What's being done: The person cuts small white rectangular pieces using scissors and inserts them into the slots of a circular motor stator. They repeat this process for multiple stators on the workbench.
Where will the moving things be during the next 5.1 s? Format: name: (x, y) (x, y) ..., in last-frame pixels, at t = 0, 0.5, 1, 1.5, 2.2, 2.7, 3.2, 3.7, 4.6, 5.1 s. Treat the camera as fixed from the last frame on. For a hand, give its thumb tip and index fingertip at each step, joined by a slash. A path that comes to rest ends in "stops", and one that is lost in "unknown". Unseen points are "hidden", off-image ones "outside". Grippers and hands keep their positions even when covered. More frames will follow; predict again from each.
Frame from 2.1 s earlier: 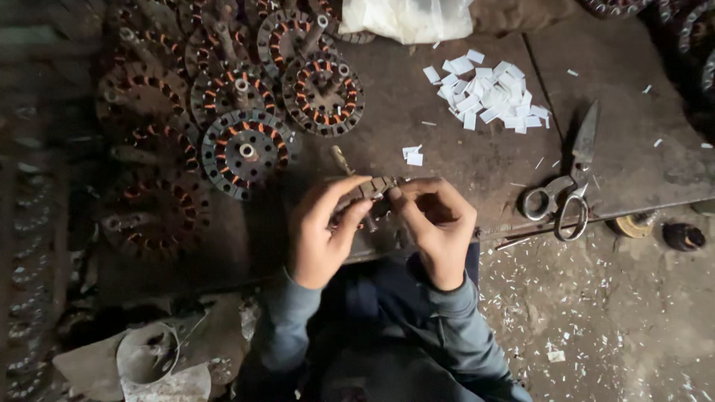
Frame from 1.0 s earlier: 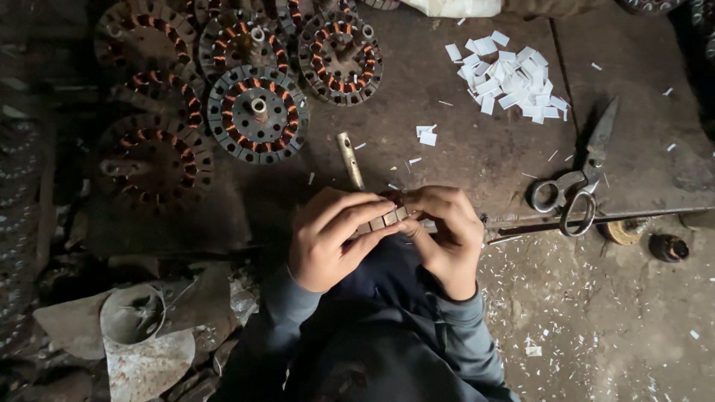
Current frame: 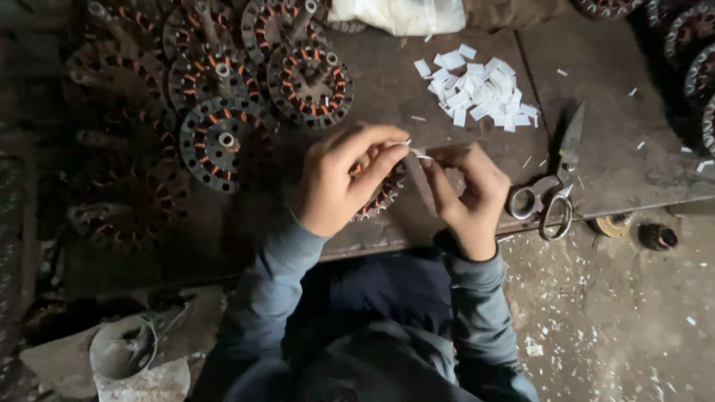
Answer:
copper-wound stator with brass shaft and white slot liners: (369, 186) (369, 186) (369, 186) (369, 186) (366, 202) (374, 208) (368, 220) (366, 226) (366, 185) (366, 185)
small white insulation piece: (418, 153) (401, 176) (380, 218) (372, 228) (386, 221) (395, 217) (383, 224) hidden hidden hidden
small white insulation piece: (401, 141) (401, 141) (401, 141) (401, 141) (401, 141) (401, 141) (401, 141) (401, 141) (388, 195) (380, 226)
left hand: (398, 153)/(399, 136) (386, 189)/(386, 177) (380, 229)/(374, 228) (371, 221)/(358, 226) (360, 205)/(369, 185) (373, 214)/(378, 195) (378, 228)/(367, 200) (377, 236)/(374, 211) (371, 176)/(360, 148) (372, 239)/(366, 215)
right hand: (430, 164)/(437, 157) (397, 192)/(402, 181) (392, 223)/(389, 217) (373, 241)/(381, 225) (390, 212)/(395, 201) (394, 219)/(406, 212) (389, 230)/(398, 201) (421, 215)/(426, 198) (430, 251)/(420, 233) (390, 236)/(387, 228)

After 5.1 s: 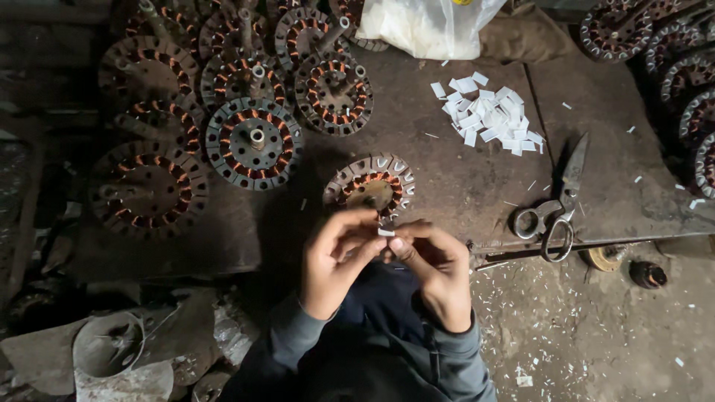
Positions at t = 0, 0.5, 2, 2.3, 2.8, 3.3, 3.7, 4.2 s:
copper-wound stator with brass shaft and white slot liners: (370, 193) (370, 193) (398, 223) (392, 230) (395, 240) (395, 246) (396, 231) (392, 189)
small white insulation piece: (385, 232) (369, 223) hidden (411, 238) (413, 243) hidden hidden hidden
left hand: (375, 244)/(372, 221) (365, 234)/(359, 234) (391, 236)/(398, 207) (402, 253)/(396, 217) (402, 251)/(402, 230) (401, 262)/(404, 237) (406, 249)/(406, 224) (395, 178)/(392, 161)
right hand: (393, 243)/(390, 235) (380, 229)/(378, 224) (421, 231)/(430, 220) (420, 249)/(436, 222) (414, 246)/(429, 233) (419, 250)/(433, 240) (425, 293)/(447, 267) (445, 265)/(461, 239)

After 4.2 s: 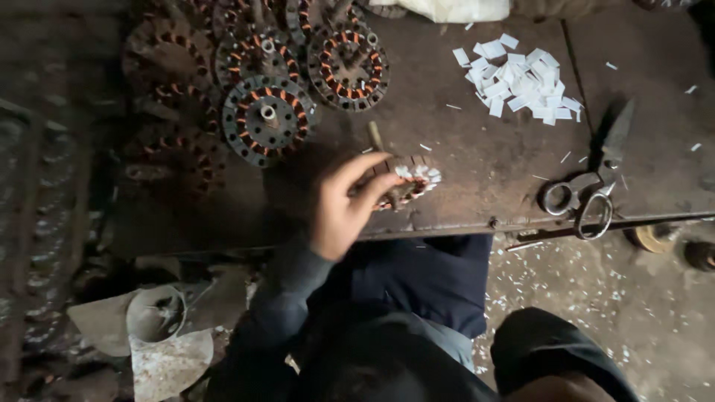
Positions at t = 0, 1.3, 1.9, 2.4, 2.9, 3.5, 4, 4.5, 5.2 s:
copper-wound stator with brass shaft and white slot liners: (393, 186) (308, 178) stops
large metal scissors: (604, 174) (563, 179) (535, 252) (423, 278) (418, 285) (415, 287) (423, 318) (377, 334) (377, 334)
small white insulation piece: hidden hidden hidden (437, 200) (438, 222) (441, 218) (429, 247) (415, 286) (344, 279)
left hand: (390, 177)/(388, 159) (467, 107)/(468, 106) (471, 108)/(468, 100) (435, 202)/(437, 191) (438, 226)/(440, 215) (437, 221)/(436, 215) (421, 255)/(418, 242) (405, 294)/(405, 283) (346, 274)/(331, 275)
right hand: (441, 280)/(456, 250) (536, 211)/(575, 201) (529, 286)/(506, 281) (399, 322)/(400, 302) (384, 307)/(394, 300) (393, 303)/(398, 304) (424, 335)/(433, 309) (424, 301)/(424, 290) (346, 295)/(349, 276)

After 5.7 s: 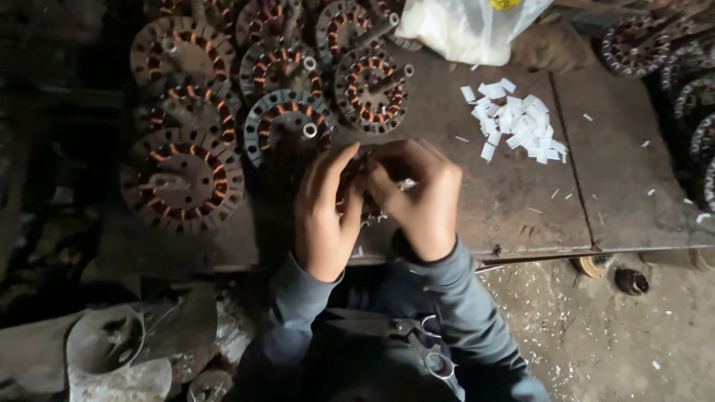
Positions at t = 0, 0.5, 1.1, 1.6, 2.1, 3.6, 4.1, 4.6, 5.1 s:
copper-wound stator with brass shaft and white slot liners: (366, 188) (363, 176) (361, 172) (358, 177) (357, 177) (345, 168) stops
large metal scissors: (402, 328) (402, 328) (402, 328) (402, 328) (402, 328) (385, 327) (405, 331) (417, 293) (399, 292)
small white insulation piece: hidden hidden hidden hidden hidden (387, 259) (366, 234) (428, 235) (424, 224)
left hand: (357, 176)/(352, 140) (355, 178)/(350, 137) (358, 165)/(350, 130) (369, 155)/(354, 132) (361, 146)/(362, 125) (382, 259)/(388, 250) (363, 241)/(363, 227) (426, 241)/(426, 228) (424, 229)/(424, 218)
right hand: (379, 164)/(382, 153) (367, 151)/(373, 146) (372, 139)/(380, 121) (378, 152)/(382, 134) (380, 157)/(383, 140) (423, 376)/(422, 341) (432, 355)/(428, 344) (405, 322)/(401, 320) (374, 314)/(383, 309)

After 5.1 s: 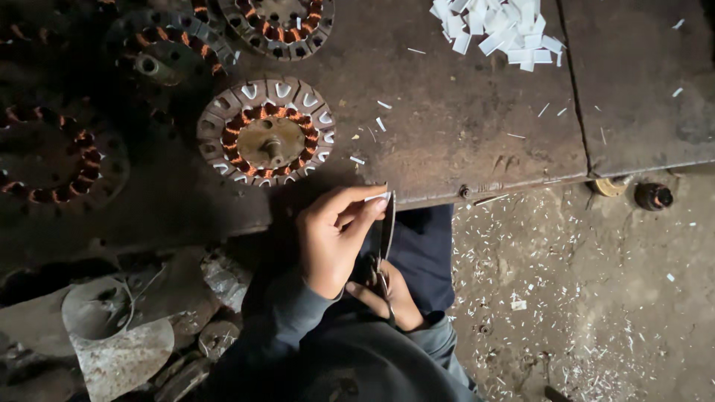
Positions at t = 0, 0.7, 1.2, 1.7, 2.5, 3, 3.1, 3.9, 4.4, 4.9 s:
copper-wound stator with brass shaft and white slot liners: (266, 132) (266, 132) (266, 132) (266, 132) (266, 132) (266, 132) (266, 132) (266, 132) (245, 177) (244, 166)
large metal scissors: (380, 259) (380, 260) (377, 257) (374, 258) (381, 303) (372, 299) stops
small white insulation piece: (379, 198) (387, 200) (383, 206) (378, 208) (333, 252) (352, 261) (343, 260) hidden hidden hidden
left hand: (378, 204)/(380, 190) (382, 209)/(380, 200) (378, 215)/(379, 203) (371, 211)/(372, 200) (323, 264)/(325, 242) (335, 272)/(339, 258) (327, 273)/(332, 262) (200, 221)/(192, 208) (227, 210)/(202, 183) (222, 199)/(199, 176)
right hand: (350, 289)/(360, 281) (363, 273)/(371, 275) (359, 282)/(369, 280) (345, 291)/(359, 282) (409, 341)/(413, 292) (365, 271)/(368, 256) (357, 269)/(355, 260) (223, 227)/(196, 199) (199, 169)/(193, 153) (222, 186)/(184, 151)

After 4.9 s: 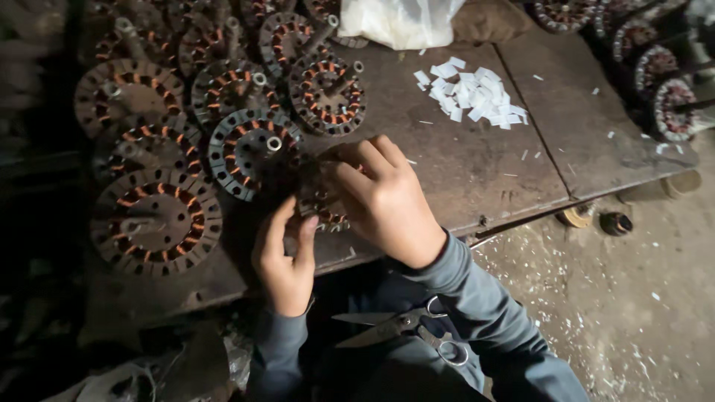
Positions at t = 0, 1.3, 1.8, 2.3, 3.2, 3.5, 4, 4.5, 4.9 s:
copper-wound stator with brass shaft and white slot liners: (338, 190) (353, 192) (374, 183) stops
large metal scissors: (409, 320) (409, 320) (409, 320) (409, 320) (438, 293) (429, 288) (418, 290) (418, 297) (427, 306)
left hand: (311, 220)/(294, 200) (315, 219)/(297, 193) (456, 233)/(462, 214) (482, 146)/(470, 124) (440, 240)/(437, 225) (439, 240)/(438, 230) (440, 240)/(439, 231) (438, 242)/(437, 235) (425, 246)/(420, 238)
right hand: (341, 199)/(331, 168) (348, 167)/(353, 146) (441, 325)/(444, 315) (438, 344)/(439, 318) (440, 336)/(429, 296) (412, 316)/(415, 301) (398, 306)/(407, 305) (399, 311)/(402, 306) (412, 333)/(424, 322)

